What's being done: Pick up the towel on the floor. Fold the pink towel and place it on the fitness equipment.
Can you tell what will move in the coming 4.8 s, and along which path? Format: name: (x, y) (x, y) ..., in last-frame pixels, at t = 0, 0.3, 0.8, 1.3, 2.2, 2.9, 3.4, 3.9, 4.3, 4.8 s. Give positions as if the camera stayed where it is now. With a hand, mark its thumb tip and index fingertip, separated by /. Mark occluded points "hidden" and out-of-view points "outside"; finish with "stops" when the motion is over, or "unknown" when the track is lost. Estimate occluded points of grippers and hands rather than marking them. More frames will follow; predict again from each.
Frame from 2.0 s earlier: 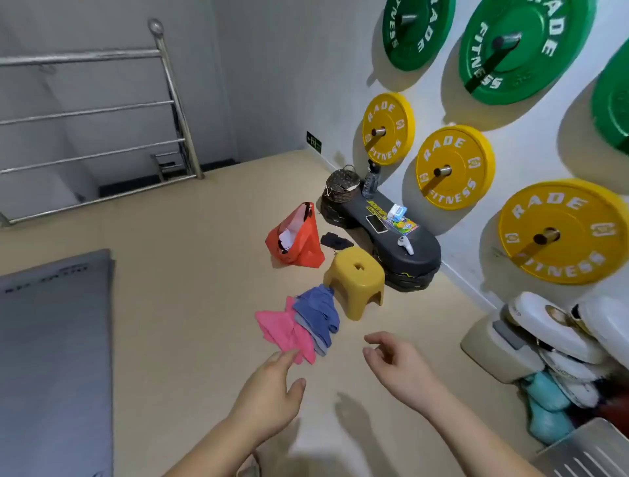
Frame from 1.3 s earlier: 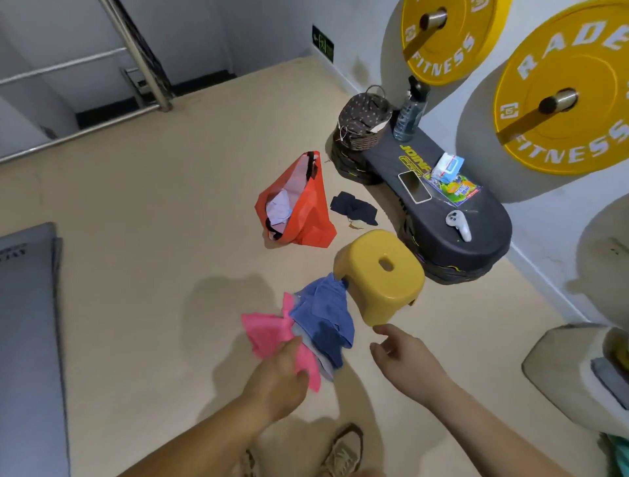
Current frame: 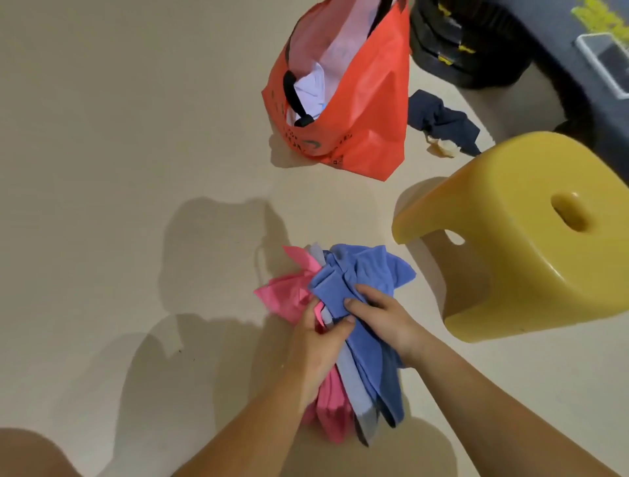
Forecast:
bundle of pink, grey and blue towels: (346, 339) (404, 333) hidden hidden hidden hidden hidden hidden hidden hidden
pink towel: (293, 297) (323, 233) hidden hidden hidden hidden hidden hidden hidden hidden
blue towel: (366, 315) (443, 313) hidden hidden hidden hidden hidden hidden hidden hidden
left hand: (350, 322)/(344, 296) (451, 288)/(446, 220) unknown
right hand: (341, 303)/(339, 292) (430, 237)/(417, 216) unknown

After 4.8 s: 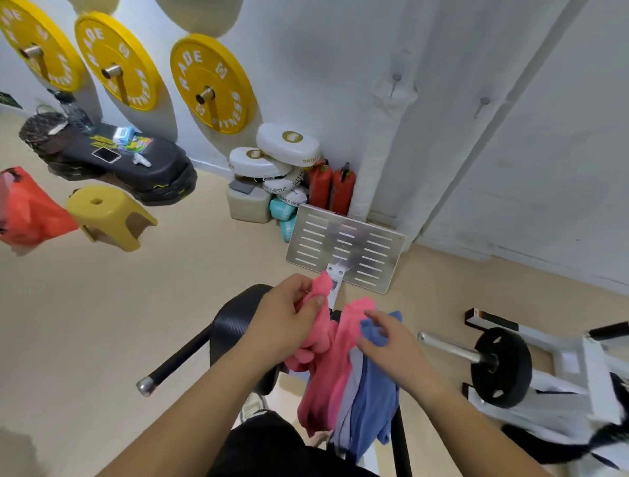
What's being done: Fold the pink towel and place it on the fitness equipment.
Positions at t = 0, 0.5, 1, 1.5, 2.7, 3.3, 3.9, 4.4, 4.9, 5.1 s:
bundle of pink, grey and blue towels: (354, 386) (345, 394) stops
pink towel: (313, 329) (322, 300) (256, 257) (273, 242) (263, 307) (255, 316) (242, 307) (248, 274) (269, 282) (279, 270)
blue towel: (377, 393) (280, 386) stops
left hand: (318, 297)/(320, 297) (322, 300)/(331, 276) (206, 247)/(216, 241) (279, 204)/(290, 207) (280, 238)/(304, 236) (269, 261)/(289, 259) (274, 251)/(283, 243) (238, 222)/(259, 230) (224, 187)/(236, 188) (225, 189)/(238, 188)
right hand: (358, 337)/(362, 307) (343, 266)/(346, 272) (424, 146)/(412, 158) (293, 211)/(297, 207) (300, 242)/(287, 231) (278, 262)/(261, 255) (285, 256)/(273, 238) (283, 290)/(284, 251) (329, 319)/(364, 319) (370, 310)/(382, 305)

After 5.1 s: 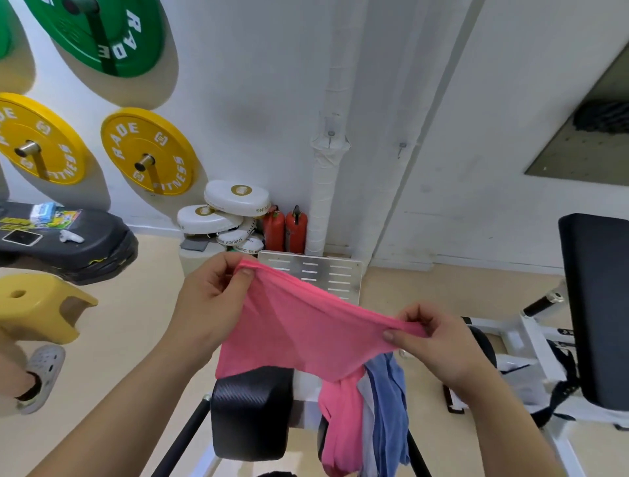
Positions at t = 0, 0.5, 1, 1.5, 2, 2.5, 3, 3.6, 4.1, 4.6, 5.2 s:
pink towel: (307, 327) (318, 321) (299, 359) (342, 366) (396, 344) (412, 347) (349, 315) (279, 302) (254, 302) (251, 312) (255, 302)
left hand: (245, 265)/(258, 263) (247, 276)/(257, 268) (326, 315)/(336, 304) (331, 372)/(323, 353) (323, 343)/(322, 335) (337, 324)/(338, 321) (298, 287)/(298, 288) (279, 300)/(289, 289) (240, 297)/(247, 294) (231, 289)/(236, 280) (223, 295)/(232, 292)
right hand: (386, 341)/(395, 334) (418, 309)/(426, 287) (337, 337)/(338, 293) (375, 304)/(370, 311) (498, 309)/(492, 314) (498, 309)/(491, 316) (402, 288)/(401, 291) (285, 293)/(277, 289) (286, 315)/(282, 276) (287, 313)/(295, 285) (285, 311)/(281, 302)

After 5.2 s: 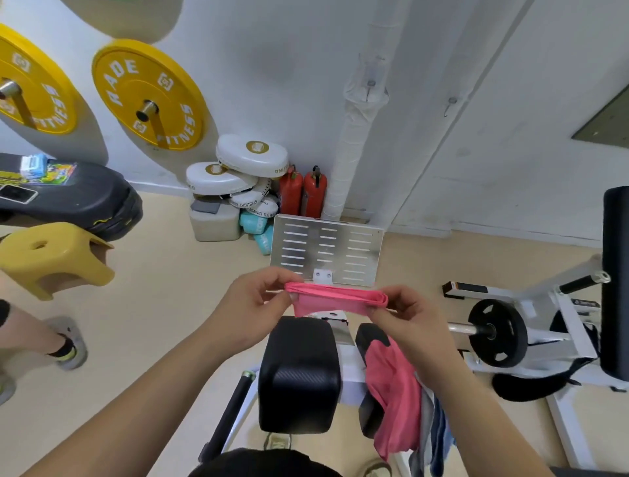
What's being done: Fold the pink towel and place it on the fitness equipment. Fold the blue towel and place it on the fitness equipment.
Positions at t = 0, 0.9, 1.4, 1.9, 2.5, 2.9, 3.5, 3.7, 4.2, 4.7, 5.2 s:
bundle of pink, grey and blue towels: (407, 403) (407, 403) (407, 403) (407, 403) (415, 371) (412, 387) (415, 384) (413, 385) (420, 384) (433, 411) (433, 411)
pink towel: (334, 300) (300, 376) stops
blue towel: (439, 433) (439, 433) (439, 433) (439, 433) (439, 433) (489, 374) (494, 379) (491, 380) (523, 391) (583, 408) outside
left hand: (293, 291)/(305, 287) (270, 354)/(274, 353) (287, 360)/(271, 354) (277, 351)/(268, 333) (294, 370)/(281, 345) (428, 380)/(423, 385) (411, 377)/(407, 380) (402, 383)/(402, 381) (429, 397)/(417, 375) (470, 381)/(466, 384) (507, 380)/(501, 400)
right hand: (367, 311)/(367, 302) (325, 359)/(328, 360) (318, 351)/(321, 352) (325, 347)/(329, 342) (383, 374)/(380, 383) (454, 383)/(452, 371) (443, 384)/(457, 384) (442, 377)/(444, 359) (484, 373)/(497, 394) (505, 377)/(521, 403) (541, 366)/(552, 392)

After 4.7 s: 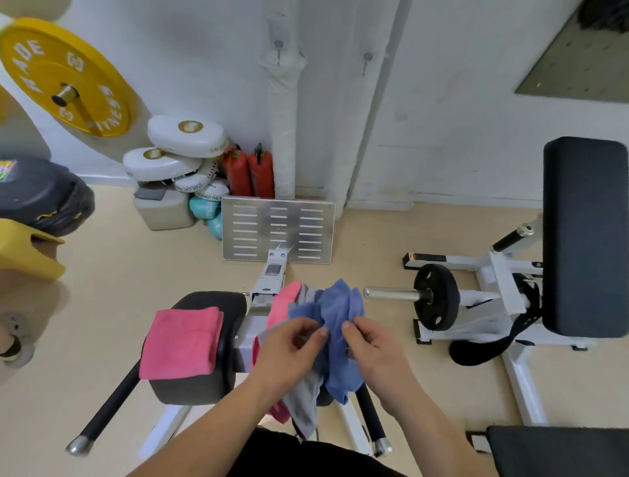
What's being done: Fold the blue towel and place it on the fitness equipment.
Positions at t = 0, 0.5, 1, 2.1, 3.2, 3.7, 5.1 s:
blue towel: (336, 334) (347, 341) (408, 295) (280, 347) (128, 363) (228, 289) (254, 295)
left hand: (322, 332)/(320, 336) (343, 325)/(336, 346) (295, 202)/(304, 218) (285, 255)/(316, 258) (57, 286)/(84, 297) (92, 305)/(115, 298) (107, 220)/(134, 238)
right hand: (340, 322)/(355, 348) (373, 308)/(381, 333) (598, 262)/(570, 273) (331, 276)/(331, 227) (133, 304)/(75, 297) (270, 220)/(252, 227) (396, 230)/(374, 237)

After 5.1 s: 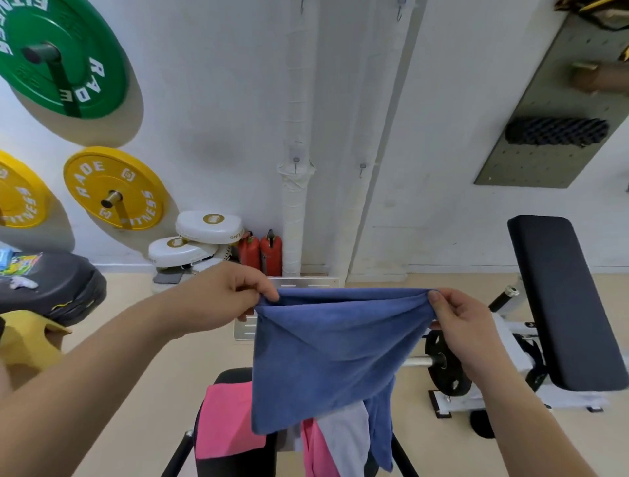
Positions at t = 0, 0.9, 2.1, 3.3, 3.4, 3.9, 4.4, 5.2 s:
blue towel: (329, 349) (338, 316) (307, 363) (326, 376) (311, 374) (303, 388) (306, 383) (333, 369)
left hand: (251, 295)/(274, 305) (245, 273)/(255, 280) (323, 356)/(332, 350) (296, 360)/(303, 353) (296, 349)/(302, 343) (282, 374)/(281, 342) (280, 334)/(287, 336) (337, 382)/(329, 362)
right hand: (432, 291)/(419, 296) (433, 270)/(426, 281) (321, 341)/(314, 373) (366, 304)/(341, 318) (353, 322)/(334, 337) (340, 378)/(327, 349) (340, 327)/(336, 344) (334, 344)/(335, 340)

